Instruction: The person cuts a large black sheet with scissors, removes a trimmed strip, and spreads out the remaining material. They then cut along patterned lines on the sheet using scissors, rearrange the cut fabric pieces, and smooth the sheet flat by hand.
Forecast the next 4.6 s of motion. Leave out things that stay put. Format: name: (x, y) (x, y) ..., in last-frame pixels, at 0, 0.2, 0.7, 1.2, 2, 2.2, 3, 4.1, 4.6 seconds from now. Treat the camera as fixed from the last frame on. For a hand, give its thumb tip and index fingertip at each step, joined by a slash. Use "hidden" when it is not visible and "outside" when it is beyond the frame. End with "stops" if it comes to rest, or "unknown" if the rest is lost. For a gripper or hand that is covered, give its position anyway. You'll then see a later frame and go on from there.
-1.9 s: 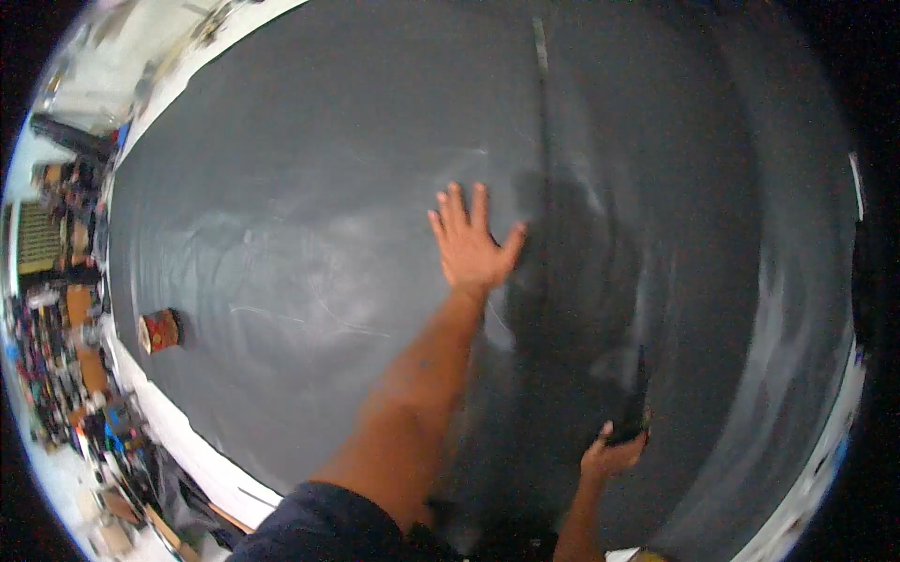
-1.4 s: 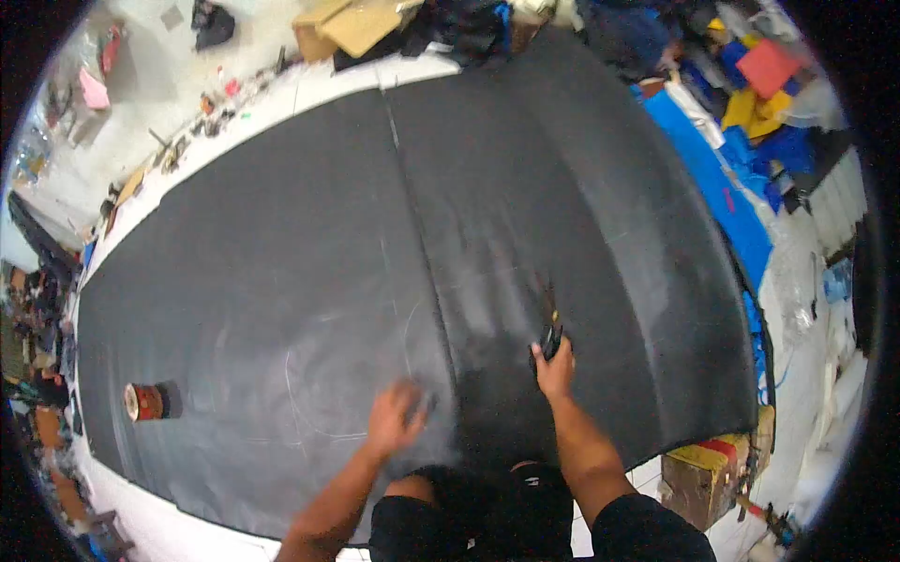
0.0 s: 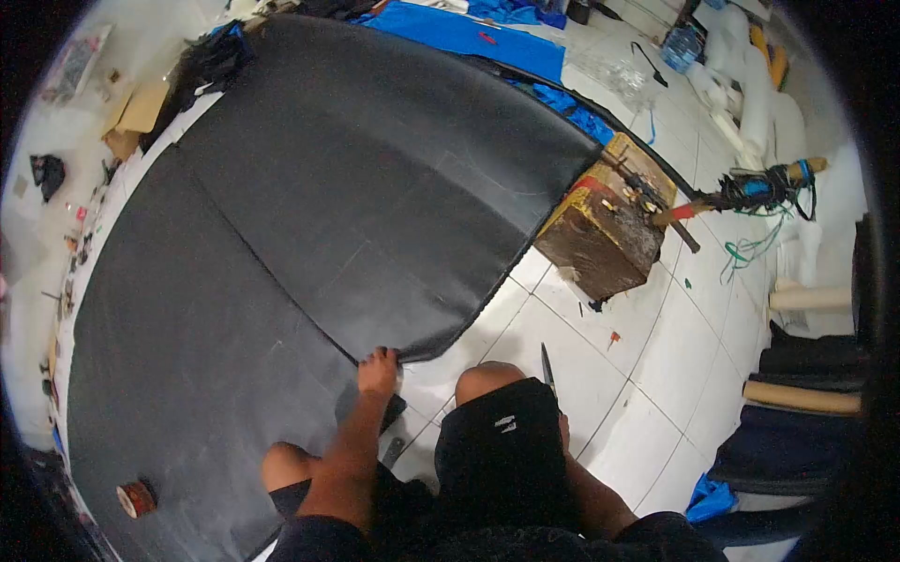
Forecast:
black sheet piece with chalk lines: (387, 183) (370, 158) (286, 56) (294, 102) (229, 342) (220, 350) (216, 348) (211, 408) (183, 443)
left hand: (387, 364)/(384, 350) (344, 282)/(338, 277) unknown
right hand: (540, 419)/(551, 414) (540, 418)/(548, 413) (543, 412)/(542, 408) (536, 420)/(541, 414) (506, 254)/(498, 256) (490, 283)/(493, 267) (444, 285)/(440, 281) (402, 334)/(406, 312) (325, 370)/(323, 348)

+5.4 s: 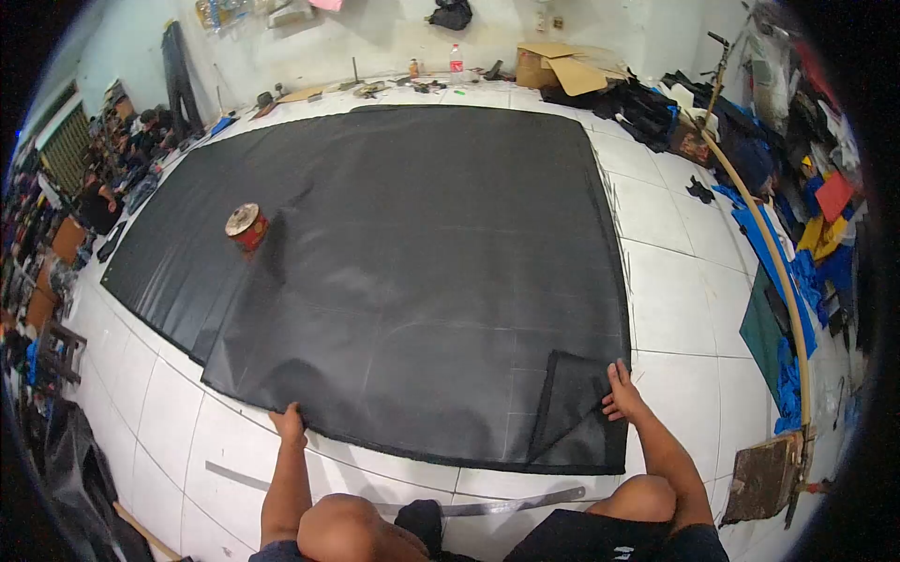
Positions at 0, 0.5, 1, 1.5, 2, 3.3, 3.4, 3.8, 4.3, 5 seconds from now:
black sheet piece with chalk lines: (429, 288) (435, 294) (460, 291) (465, 296) (465, 298) (524, 336) (532, 339) (572, 352) (563, 348) (542, 322)
left hand: (292, 401)/(279, 399) (284, 390)/(266, 389) (292, 389)/(280, 388) (297, 393)/(288, 389) (299, 392)/(291, 390) (507, 455)/(549, 443) (503, 477)/(546, 472) (505, 454)/(508, 433) (434, 428)/(422, 418) (461, 434)/(438, 425)
right hand: (609, 368)/(618, 367) (581, 422)/(592, 425) (606, 399)/(590, 410) (619, 394)/(601, 412) (611, 427)/(609, 423) (597, 418)/(599, 405) (602, 424)/(597, 410) (661, 440)/(653, 444) (603, 459)/(636, 430) (666, 425)/(682, 416)

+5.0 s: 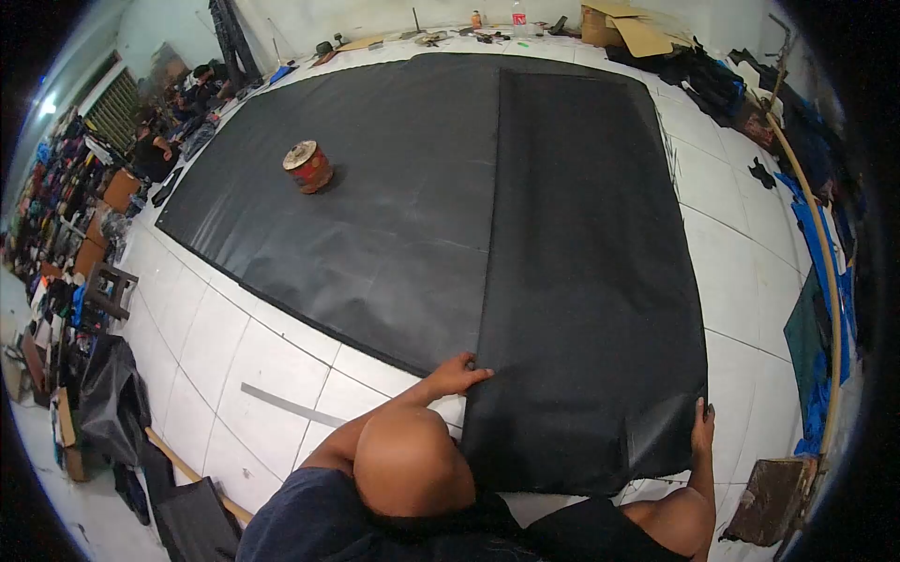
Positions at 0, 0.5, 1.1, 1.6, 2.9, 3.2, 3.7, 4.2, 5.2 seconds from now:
black sheet piece with chalk lines: (588, 267) (585, 293) (587, 297) (582, 298) (737, 309) (750, 278) stops
left hand: (492, 371)/(472, 361) (482, 348)/(474, 342) (480, 365)/(468, 340) (507, 389)/(505, 372) (562, 320)/(564, 310) (385, 411)/(378, 406) outside outside (64, 380)/(76, 390)
right hand: (697, 408)/(714, 403) (665, 409)/(692, 403) (677, 422)/(692, 420) (575, 456)/(579, 444) (773, 394)/(789, 390) (686, 412)/(684, 403) outside (153, 531)/(163, 513) (134, 455)/(136, 450)

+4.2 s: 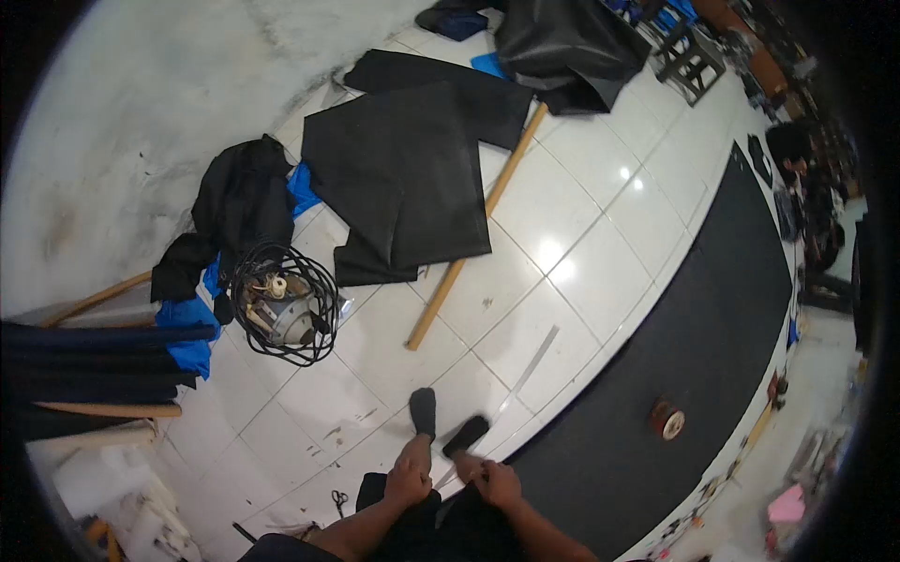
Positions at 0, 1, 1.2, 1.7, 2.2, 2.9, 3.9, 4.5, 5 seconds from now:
black sheet piece with notched edge: (457, 87) (457, 87) (457, 87) (480, 98) (457, 78) outside (747, 181) hidden hidden
left hand: (429, 478)/(420, 466) (651, 187)/(630, 177) (660, 144)/(638, 140) (662, 131)/(640, 119) (666, 125)/(643, 118) (655, 213)/(634, 226) (791, 367)/(769, 375) unknown
right hand: (473, 476)/(483, 468) (529, 162)/(532, 155) (522, 157)/(525, 153) (504, 117)/(514, 128) (513, 100)/(509, 103) unknown

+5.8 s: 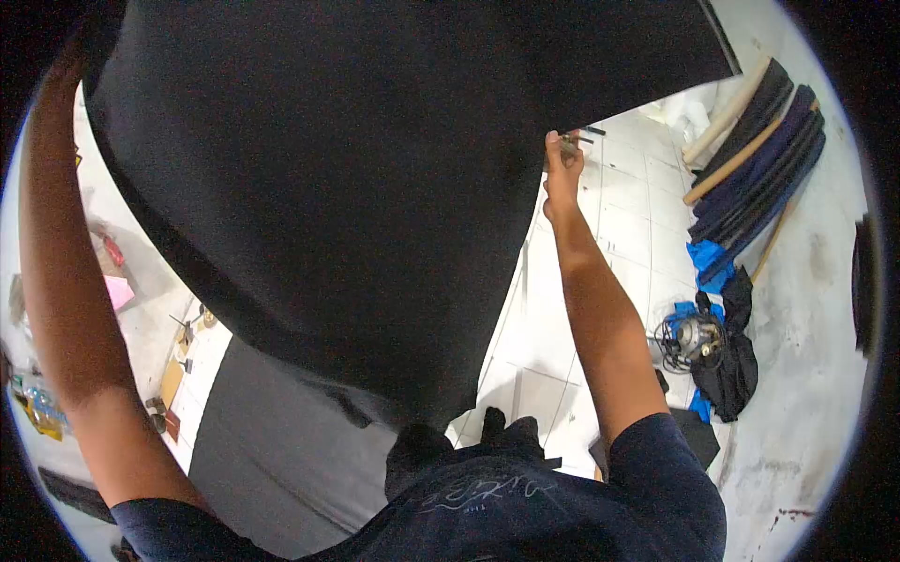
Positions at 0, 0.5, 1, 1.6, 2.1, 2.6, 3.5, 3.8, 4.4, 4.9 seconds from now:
black sheet piece with notched edge: (352, 183) (262, 125) (319, 86) (300, 77) (301, 161) (306, 173) (321, 117) (325, 96) (188, 139) (266, 239)
right hand: (548, 137)/(577, 146) (488, 38)/(485, 31) outside outside (259, 186)/(266, 190) (290, 230)/(305, 225) (402, 107)/(413, 111) (401, 8)/(412, 1) (210, 109)/(206, 101) (266, 334)/(269, 327)

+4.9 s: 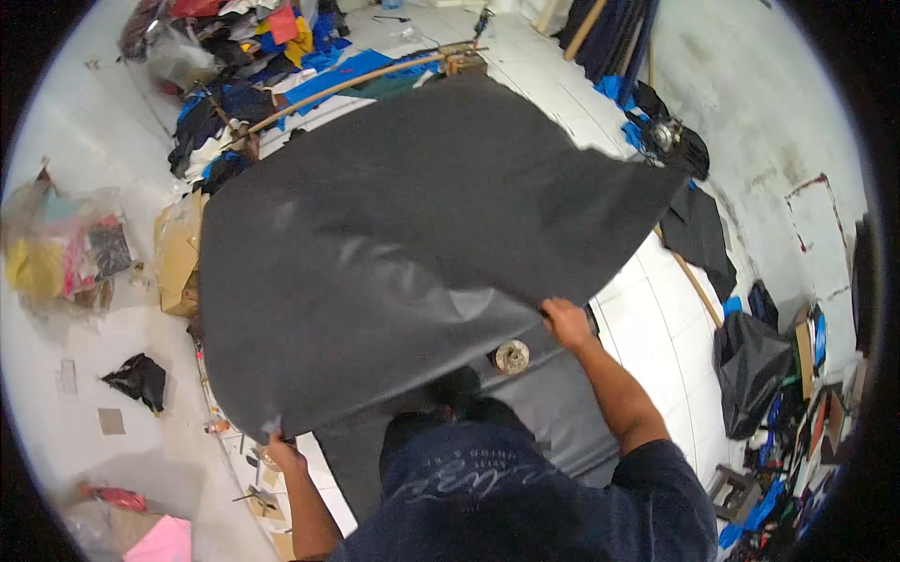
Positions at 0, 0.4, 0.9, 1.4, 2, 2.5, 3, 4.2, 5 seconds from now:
red tin can: (509, 357) (509, 357) (509, 357) (509, 357) (507, 365) (493, 420) stops
black sheet piece with notched edge: (415, 239) (423, 277) (429, 294) (429, 294) (412, 278) (444, 295) (449, 298) (453, 307) (473, 297)
left hand: (272, 428)/(270, 423) (334, 440)/(331, 439) (486, 542)/(483, 541) (420, 426)/(424, 429) (403, 393)/(405, 391) (366, 406)/(362, 405) (364, 413)/(367, 413) (370, 418)/(372, 419) (353, 420)/(356, 420)
right hand: (546, 319)/(546, 307) (516, 373)/(517, 370) (525, 533)/(526, 530) (507, 388)/(512, 379) (507, 368)/(512, 358) (496, 425)/(494, 416) (517, 372)/(524, 375) (564, 349)/(568, 355) (584, 317)/(583, 308)

